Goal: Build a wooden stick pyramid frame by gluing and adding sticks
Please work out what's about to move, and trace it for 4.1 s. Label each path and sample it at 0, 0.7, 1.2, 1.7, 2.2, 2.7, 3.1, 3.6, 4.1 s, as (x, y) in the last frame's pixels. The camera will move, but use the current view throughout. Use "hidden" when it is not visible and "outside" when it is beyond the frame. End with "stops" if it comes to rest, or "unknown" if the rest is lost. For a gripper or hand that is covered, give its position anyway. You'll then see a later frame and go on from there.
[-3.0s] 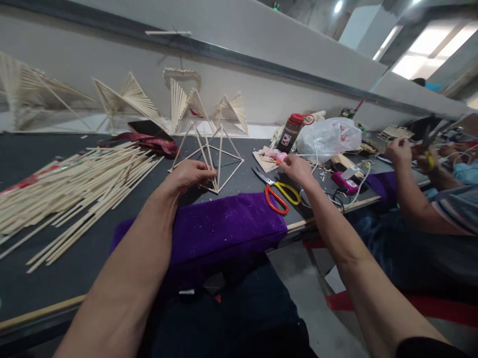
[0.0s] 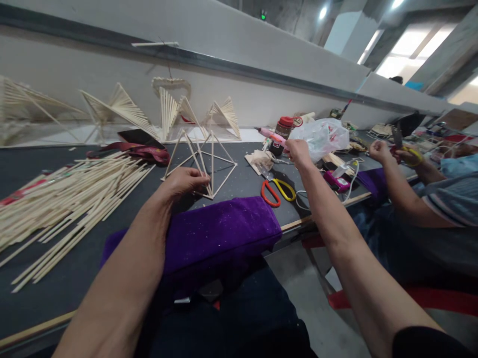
pink hot glue gun: hidden (240, 177) (247, 184) (240, 194) (237, 194) stops

